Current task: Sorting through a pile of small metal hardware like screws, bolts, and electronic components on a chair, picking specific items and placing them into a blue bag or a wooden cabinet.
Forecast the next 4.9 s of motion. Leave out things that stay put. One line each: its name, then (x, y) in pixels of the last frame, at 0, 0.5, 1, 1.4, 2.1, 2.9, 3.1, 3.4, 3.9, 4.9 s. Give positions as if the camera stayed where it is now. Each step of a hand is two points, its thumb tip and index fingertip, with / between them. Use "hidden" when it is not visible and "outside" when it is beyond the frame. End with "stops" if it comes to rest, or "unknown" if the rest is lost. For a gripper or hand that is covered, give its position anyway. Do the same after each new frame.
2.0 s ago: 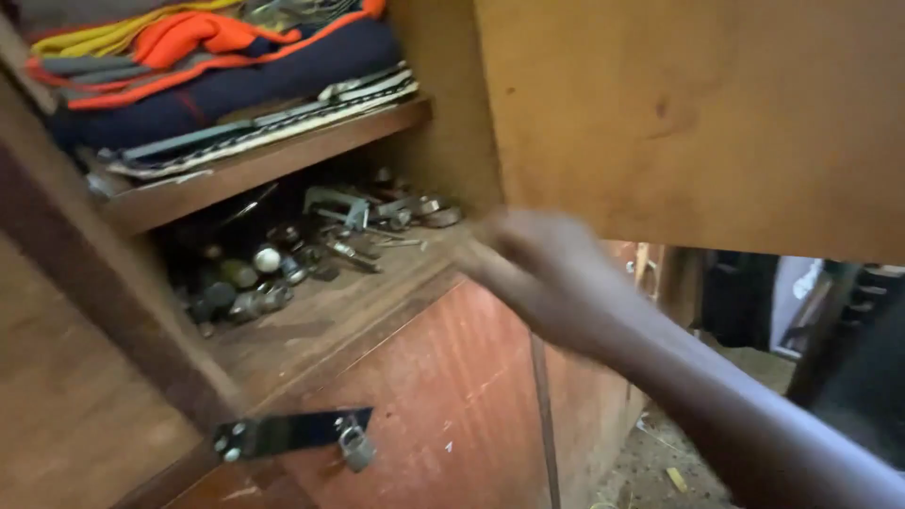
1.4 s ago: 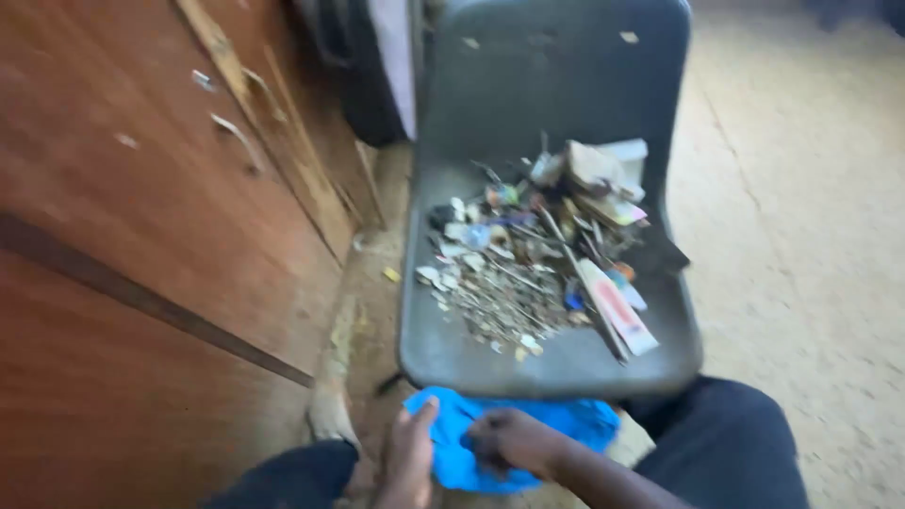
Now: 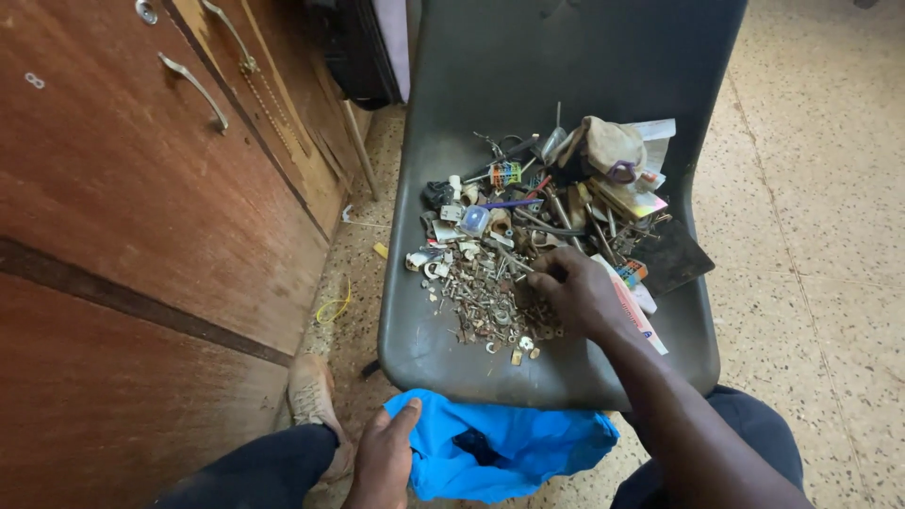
long bent nail: (515, 263) (525, 248) (544, 254) (544, 246) hidden hidden hidden hidden hidden hidden
left hand: (414, 393)/(387, 411) (415, 396)/(403, 409) (413, 393)/(389, 407) (416, 393)/(402, 401) (415, 395)/(413, 395) (418, 395)/(421, 394) (423, 395)/(422, 390) (424, 398)/(422, 391) (424, 396)/(401, 395) (423, 397)/(399, 395)
right hand: (533, 278)/(536, 275) (543, 271)/(528, 265) (560, 267)/(542, 250) (582, 257)/(560, 239) (533, 287)/(530, 280) (570, 284)/(571, 285) (545, 332)/(542, 343) (531, 332)/(538, 347) (565, 315)/(571, 333) (516, 338)/(510, 348)

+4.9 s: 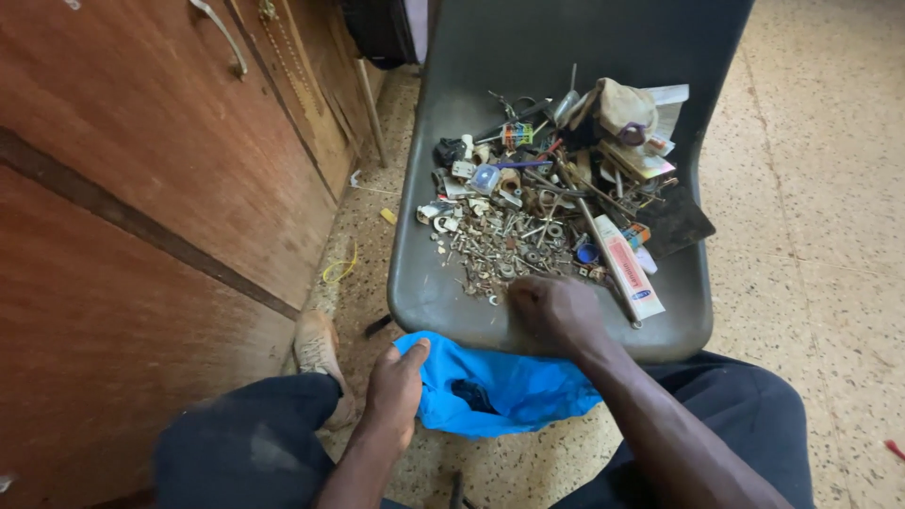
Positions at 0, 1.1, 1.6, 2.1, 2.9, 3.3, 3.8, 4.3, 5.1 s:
handful of metal washers and nuts: hidden hidden hidden hidden (554, 259) (552, 259) (571, 264) hidden hidden
right hand: (517, 289)/(510, 299) (549, 265)/(537, 267) (547, 266)/(543, 274) (506, 273)/(501, 280) (559, 246)/(557, 268) (554, 251)/(548, 233) (572, 228)/(560, 240) (495, 261)/(486, 264) (544, 221)/(526, 220)

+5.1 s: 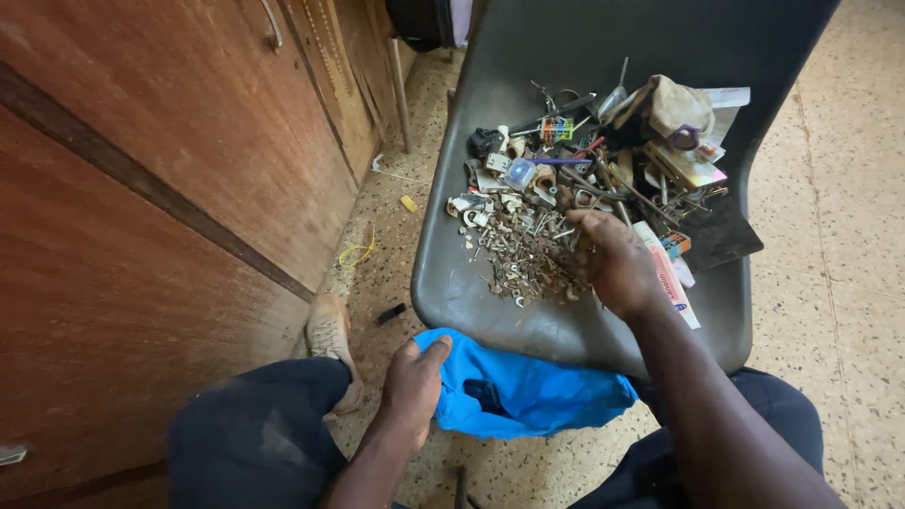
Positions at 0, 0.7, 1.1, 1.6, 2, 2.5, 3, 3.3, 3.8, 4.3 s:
handful of metal washers and nuts: hidden hidden (576, 243) (572, 250) (579, 246) (577, 255) (588, 263) stops
left hand: (447, 337)/(426, 333) (445, 338)/(430, 335) (447, 335)/(432, 330) (446, 336)/(436, 332) (446, 335)/(422, 334) (448, 335)/(427, 331) (449, 335)/(439, 329) (450, 335)/(442, 328) (450, 333)/(444, 327) (451, 335)/(436, 329)
right hand: (587, 223)/(567, 220) (529, 258)/(526, 257) (583, 237)/(575, 239) (579, 233)/(553, 217) (581, 252)/(573, 225) (567, 239)/(577, 243) (602, 219)/(567, 242) (598, 239)/(572, 231) (603, 252)/(577, 224) (591, 261)/(574, 229)

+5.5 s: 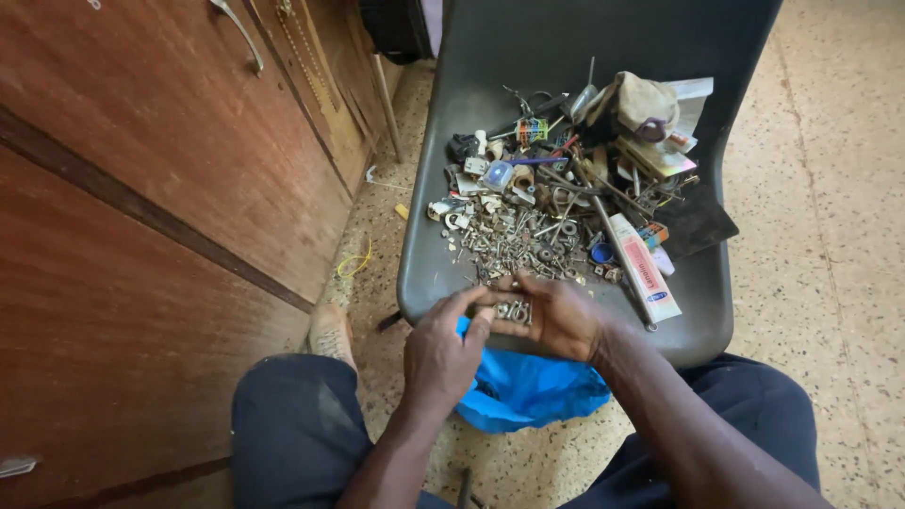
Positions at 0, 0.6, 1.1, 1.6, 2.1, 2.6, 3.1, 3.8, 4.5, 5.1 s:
blue bag: (526, 387) (519, 388) (503, 381) (507, 387) (475, 385) (487, 381) (488, 381) (487, 380) (486, 377) (478, 386)
handful of metal washers and nuts: (513, 311) (498, 323) (513, 327) (475, 401) hidden hidden hidden hidden hidden hidden
left hand: (483, 312)/(486, 289) (469, 315)/(473, 310) (374, 295)/(393, 311) (437, 382)/(433, 339) (409, 324)/(407, 328) (413, 322)/(418, 335) (415, 323)/(407, 331) (418, 324)/(421, 356) (416, 322)/(411, 329) (423, 328)/(423, 335)
right hand: (519, 267)/(498, 281) (498, 277)/(478, 295) (501, 286)/(491, 309) (466, 381)/(457, 392) (488, 391)/(499, 400) (493, 247)/(488, 242) (492, 228)/(495, 222) (525, 243)/(509, 242) (552, 237)/(544, 235) (508, 368)/(476, 360)

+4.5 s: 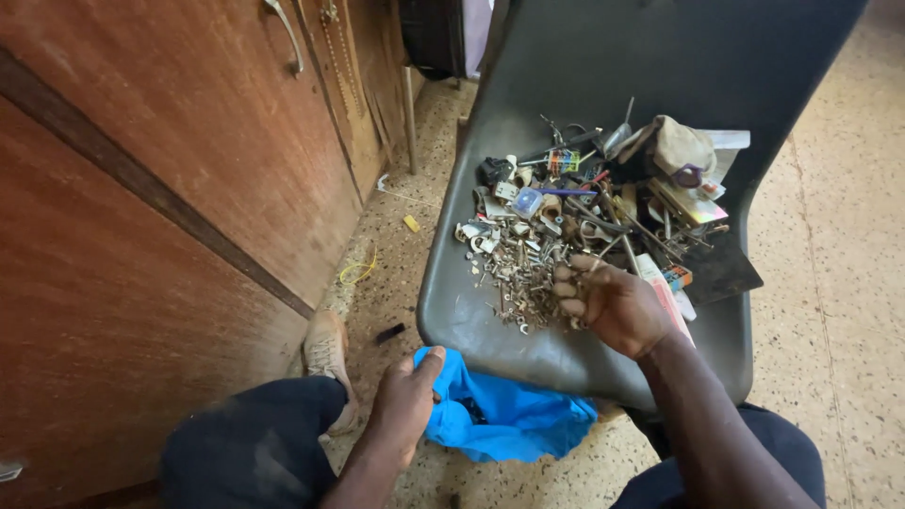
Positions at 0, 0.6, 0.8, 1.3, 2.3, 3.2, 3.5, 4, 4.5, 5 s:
pinch of small metal hardware: hidden hidden hidden hidden hidden hidden (587, 282) (593, 282) (590, 278) (602, 271)
left hand: (439, 348)/(427, 352) (444, 353)/(440, 360) (442, 351)/(450, 373) (444, 352)/(446, 356) (442, 353)/(440, 370) (440, 353)/(424, 355) (442, 352)/(424, 352) stops
right hand: (582, 272)/(575, 270) (528, 403)/(494, 390) (550, 296)/(537, 289) (562, 284)/(557, 270) (510, 381)/(509, 376) (535, 290)/(534, 290) (587, 271)/(581, 272) (601, 273)/(590, 259) (606, 275)/(586, 256) (607, 264)/(597, 248)

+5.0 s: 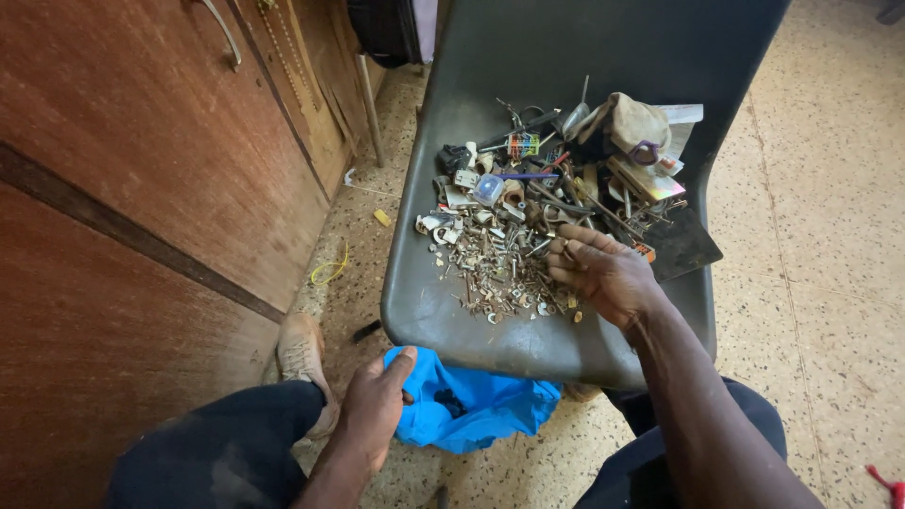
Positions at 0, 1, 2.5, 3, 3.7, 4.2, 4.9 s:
pinch of small metal hardware: (568, 256) (589, 253) hidden (578, 275) hidden hidden hidden
left hand: (410, 350)/(400, 346) (413, 347)/(405, 345) (416, 347)/(425, 355) (417, 346)/(414, 352) (416, 346)/(414, 347) (419, 348)/(430, 363) (414, 350)/(423, 359)
right hand: (572, 248)/(562, 233) (592, 250)/(584, 239) (552, 286)/(556, 286) (578, 248)/(578, 268) (584, 259)/(579, 261) (558, 298)/(549, 303) (568, 292)/(573, 305)

